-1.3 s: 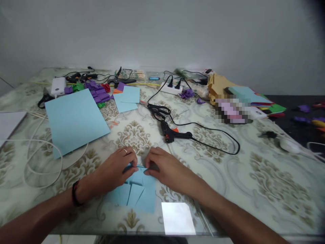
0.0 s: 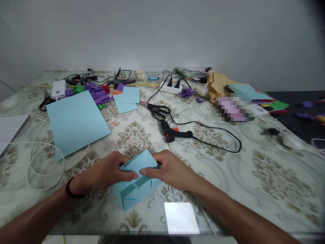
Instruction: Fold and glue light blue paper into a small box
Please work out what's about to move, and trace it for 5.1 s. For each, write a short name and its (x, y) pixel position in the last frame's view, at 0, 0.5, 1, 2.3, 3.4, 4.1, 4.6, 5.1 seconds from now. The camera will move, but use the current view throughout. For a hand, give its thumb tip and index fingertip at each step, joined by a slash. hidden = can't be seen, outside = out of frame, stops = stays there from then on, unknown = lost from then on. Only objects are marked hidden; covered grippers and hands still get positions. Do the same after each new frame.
folded light blue paper: (137, 180) (137, 180) (138, 187) (136, 188) (135, 166) (133, 168) (133, 168) (129, 171)
left hand: (138, 176)/(124, 179) (138, 162)/(122, 173) (140, 167)/(124, 178) (139, 168)/(122, 177) (135, 163)/(126, 170) (136, 165)/(121, 170) (135, 166)/(121, 171) (136, 162)/(122, 174)
right hand: (141, 173)/(144, 175) (140, 167)/(145, 171) (141, 163)/(155, 168) (153, 142)/(149, 151) (145, 153)/(146, 144) (149, 157)/(150, 157) (154, 144)/(158, 148) (146, 160)/(156, 167)

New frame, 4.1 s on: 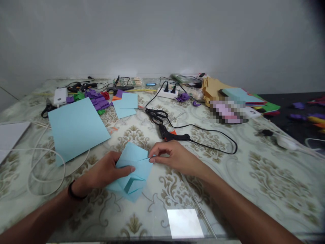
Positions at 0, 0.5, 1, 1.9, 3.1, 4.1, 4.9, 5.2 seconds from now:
folded light blue paper: (132, 172) (132, 172) (129, 175) (132, 170) (134, 170) (128, 154) (127, 168) (126, 173)
black hot glue gun: (169, 135) (169, 135) (169, 135) (169, 135) (169, 135) (167, 137) (165, 159) (165, 162)
left hand: (135, 169)/(121, 174) (135, 170)/(120, 175) (135, 165)/(122, 178) (132, 159)/(123, 171) (133, 162)/(122, 170) (128, 149)/(124, 155) unknown
right hand: (148, 161)/(149, 160) (152, 147)/(156, 152) (145, 163)/(155, 170) (147, 165)/(162, 158) (146, 154)/(156, 162) (179, 143)/(171, 135) (163, 170)/(171, 167) (165, 175)/(171, 169)

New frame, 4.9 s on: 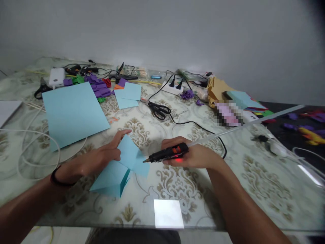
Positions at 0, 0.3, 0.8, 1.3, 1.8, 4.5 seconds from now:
black hot glue gun: (169, 153) (168, 157) (168, 159) (168, 160) (168, 156) (167, 152)
right hand: (163, 164)/(171, 161) (165, 169)/(171, 164) (165, 172)/(169, 167) (166, 171)/(170, 167) (168, 168)/(170, 165) (167, 161)/(167, 161)

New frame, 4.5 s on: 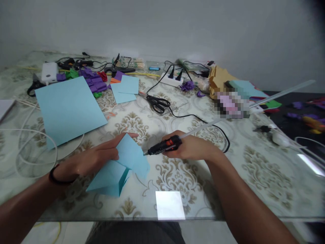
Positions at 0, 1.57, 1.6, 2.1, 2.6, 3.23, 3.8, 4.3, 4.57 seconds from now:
folded light blue paper: hidden (121, 160) (121, 160) (125, 150) (129, 149) (131, 156) (135, 161) (133, 158) (132, 156)
black hot glue gun: (166, 146) (175, 129) (175, 126) (167, 124) stops
right hand: (166, 155)/(166, 155) (165, 137)/(167, 135) (166, 134)/(168, 133) (165, 132)/(161, 123) (141, 150)/(143, 145) (136, 152)/(137, 149) (139, 148)/(143, 151) (156, 128)/(157, 136) (154, 127)/(151, 142)

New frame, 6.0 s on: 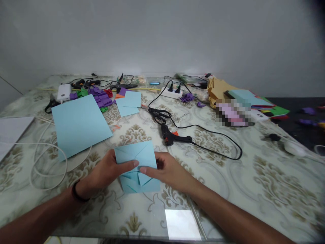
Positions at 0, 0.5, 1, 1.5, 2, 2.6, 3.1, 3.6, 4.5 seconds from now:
folded light blue paper: (137, 167) (138, 172) (138, 173) (139, 178) (138, 176) (138, 169) (137, 169) (138, 167) (130, 152)
left hand: (138, 161)/(138, 159) (139, 163)/(136, 166) (140, 164)/(135, 170) (142, 168)/(140, 172) (139, 166)/(135, 170) (139, 166)/(133, 171) (136, 166)/(130, 170) (137, 159)/(133, 169) (130, 147)/(130, 149)
right hand: (138, 172)/(140, 169) (137, 173)/(140, 172) (139, 168)/(140, 168) (140, 165)/(149, 168) (147, 156)/(155, 162) (151, 146)/(155, 157) (142, 161)/(143, 163) (141, 164)/(144, 166) (138, 169)/(144, 141)

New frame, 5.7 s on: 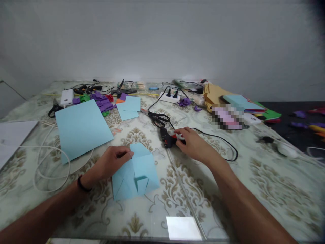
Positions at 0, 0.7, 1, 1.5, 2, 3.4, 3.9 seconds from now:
folded light blue paper: (135, 174) (135, 173) (135, 174) (136, 176) (136, 176) (135, 170) (132, 165)
black hot glue gun: (169, 139) (179, 137) (164, 151) (159, 155) (158, 155) (164, 149) (164, 148)
left hand: (133, 152)/(123, 162) (132, 152)/(124, 161) (133, 153)/(125, 162) (134, 155)/(129, 163) (134, 155)/(129, 163) (131, 151)/(126, 159) (128, 146)/(122, 154)
right hand: (178, 139)/(173, 133) (165, 138)/(171, 141) (151, 154)/(162, 159) (149, 157)/(161, 163) (150, 158)/(161, 163) (157, 153)/(166, 157) (159, 152)/(167, 155)

